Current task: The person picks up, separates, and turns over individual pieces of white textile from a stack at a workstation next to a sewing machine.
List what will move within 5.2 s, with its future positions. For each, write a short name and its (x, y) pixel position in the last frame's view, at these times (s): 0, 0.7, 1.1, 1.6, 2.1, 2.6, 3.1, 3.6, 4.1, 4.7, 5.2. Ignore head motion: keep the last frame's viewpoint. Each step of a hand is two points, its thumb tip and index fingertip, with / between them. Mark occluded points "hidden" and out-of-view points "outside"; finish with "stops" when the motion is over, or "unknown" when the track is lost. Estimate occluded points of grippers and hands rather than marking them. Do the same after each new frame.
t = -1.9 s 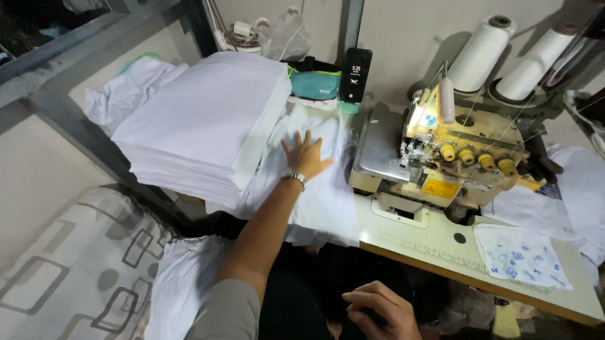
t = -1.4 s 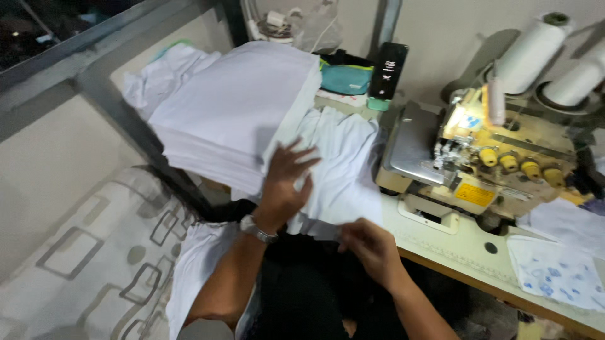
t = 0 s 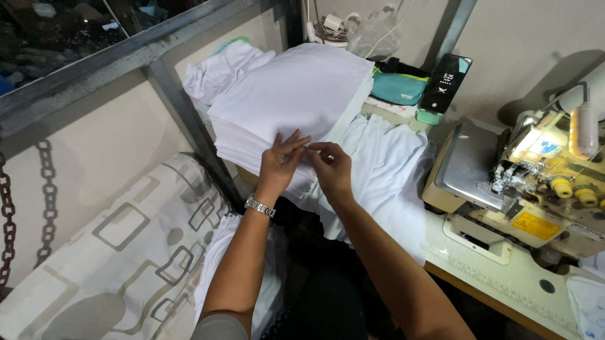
white fabric piece: (293, 94) (293, 95) (293, 94) (294, 94) (294, 94) (294, 94) (295, 94) (302, 97) (293, 96) (279, 96) (309, 211)
left hand: (303, 148)/(311, 139) (305, 149)/(311, 142) (306, 149)/(312, 143) (308, 150)/(313, 146) (303, 145)/(307, 141) (307, 145)/(308, 143) (309, 144)/(310, 141) (266, 97)/(269, 94) (230, 76)/(229, 75) (166, 70)/(166, 71) (384, 149)/(381, 150)
right hand: (312, 150)/(313, 148) (309, 147)/(308, 147) (311, 148)/(310, 150) (310, 155)/(311, 152) (316, 157)/(309, 147) (320, 170)/(314, 153) (324, 182)/(312, 158) (327, 186)/(313, 157) (327, 188)/(315, 157) (327, 195)/(316, 159) (384, 195)/(388, 128)

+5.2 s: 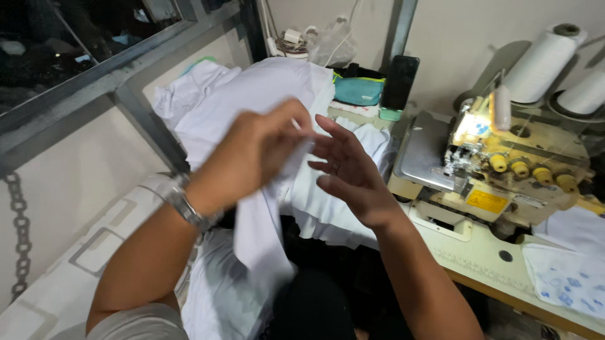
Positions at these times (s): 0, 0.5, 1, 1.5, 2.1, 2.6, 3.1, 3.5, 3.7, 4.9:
white fabric piece: (263, 203) (352, 260) (347, 211) (369, 217) (367, 206) (366, 207) (369, 214) (370, 215) (370, 214) (384, 207)
left hand: (309, 137)/(305, 138) (344, 158)/(347, 154) (409, 101)/(412, 100) (444, 176)/(431, 162) (444, 198)/(443, 179) (444, 195)/(442, 177) (385, 315)/(380, 277) (365, 299)/(369, 298) (349, 288)/(348, 281) (404, 179)/(404, 182)
right hand: (321, 179)/(321, 121) (350, 236)/(340, 219) (384, 226)/(385, 227) (394, 255)/(395, 257) (404, 259)/(405, 259) (406, 263)/(426, 245) (377, 293)/(372, 285) (383, 296)/(375, 279) (399, 273)/(393, 265) (407, 266)/(404, 266)

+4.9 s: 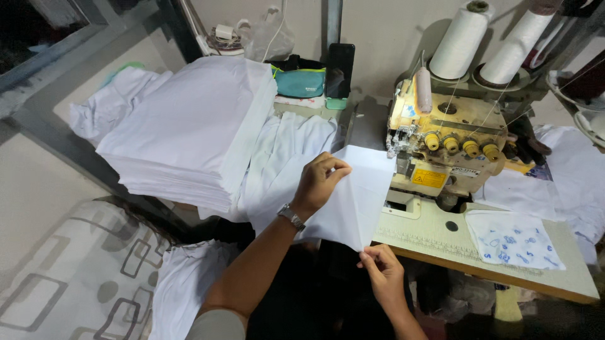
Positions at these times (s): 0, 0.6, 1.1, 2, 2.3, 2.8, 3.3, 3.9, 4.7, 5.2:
white fabric piece: (333, 200) (337, 200) (337, 201) (341, 190) (338, 180) (343, 164) (339, 155) (342, 146) (339, 142) (329, 163)
left hand: (348, 170)/(348, 172) (362, 164)/(360, 163) (362, 163)/(361, 162) (370, 153)/(360, 159) (368, 157)/(362, 164) (370, 158)/(367, 146) (367, 152)/(364, 137) (365, 140)/(358, 127) (356, 131)/(350, 125) (333, 149)/(319, 135)
right hand: (363, 254)/(360, 254) (371, 251)/(369, 249) (369, 253)/(367, 251) (376, 230)/(375, 229) (379, 217)/(377, 217) (385, 197)/(384, 194) (387, 182)/(388, 180) (391, 169)/(390, 161) (364, 217)/(358, 215) (363, 212)/(374, 191)

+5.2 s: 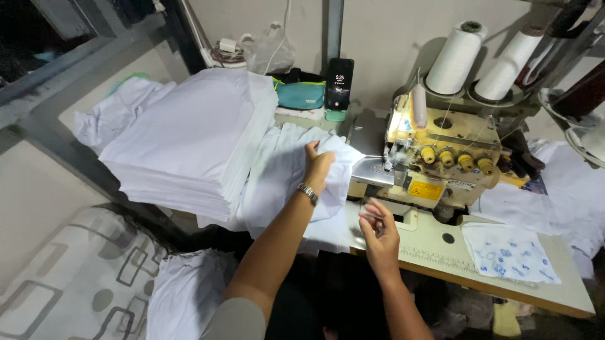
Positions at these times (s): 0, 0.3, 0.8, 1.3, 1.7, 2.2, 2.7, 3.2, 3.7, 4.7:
white fabric piece: (329, 172) (338, 196) (356, 203) (328, 226) (324, 271) (318, 276) (324, 219) (332, 214) stops
left hand: (333, 158)/(319, 144) (334, 185)/(322, 170) (360, 210)/(356, 205) (330, 205)/(328, 207) (311, 262)/(348, 245) (234, 240)/(256, 222) (289, 172)/(290, 143) (368, 197)/(370, 172) (371, 196)/(371, 177) (377, 171)/(381, 168)
right hand: (362, 220)/(373, 200) (358, 205)/(375, 177) (397, 190)/(398, 182) (327, 267)/(334, 244) (339, 268)/(337, 233) (414, 251)/(412, 247) (372, 172)/(379, 171) (378, 212)/(394, 202) (380, 217)/(389, 216) (375, 214)/(382, 212)

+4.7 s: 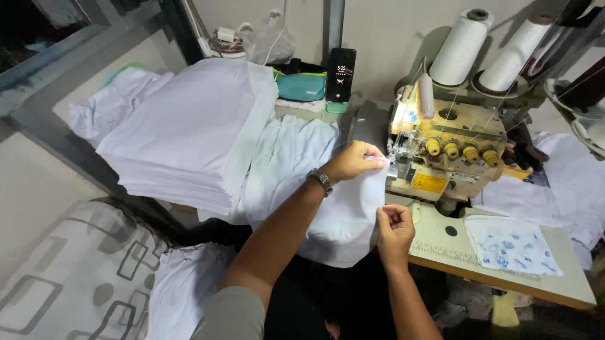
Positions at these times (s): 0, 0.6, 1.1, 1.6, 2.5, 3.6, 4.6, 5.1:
left hand: (382, 165)/(386, 162) (387, 161)/(388, 157) (386, 161)/(388, 157) (391, 167)/(379, 165) (389, 183)/(390, 170) (337, 307)/(335, 310) (351, 185)/(349, 184) (368, 171)/(364, 170)
right hand: (380, 209)/(386, 207) (378, 211)/(385, 208) (376, 216)/(388, 210) (374, 225)/(381, 220) (380, 216)/(389, 211) (347, 281)/(334, 278) (364, 263)/(358, 262) (370, 257)/(370, 257)

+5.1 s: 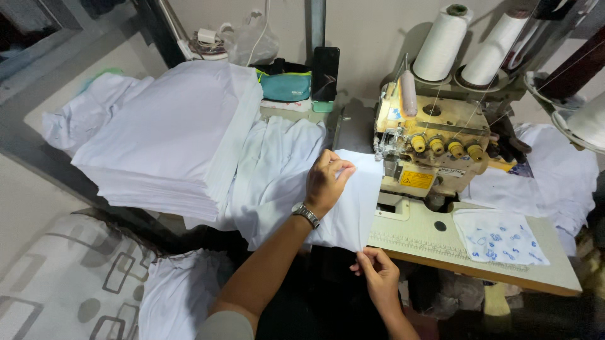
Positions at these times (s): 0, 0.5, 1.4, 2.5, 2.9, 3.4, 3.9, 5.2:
white fabric piece: (326, 200) (326, 200) (327, 198) (328, 181) (330, 168) (334, 155) (338, 147) (321, 163)
left hand: (352, 169)/(349, 168) (351, 168)/(350, 167) (352, 163)/(352, 164) (358, 165)/(353, 158) (356, 161)/(352, 147) (359, 149)/(351, 138) (354, 141)/(341, 139) (327, 139)/(327, 137)
right hand: (359, 254)/(359, 255) (359, 257)/(357, 255) (360, 252)/(360, 250) (369, 213)/(369, 209) (374, 192)/(374, 190) (377, 174)/(379, 171) (384, 187)/(386, 175) (320, 328)/(309, 325)

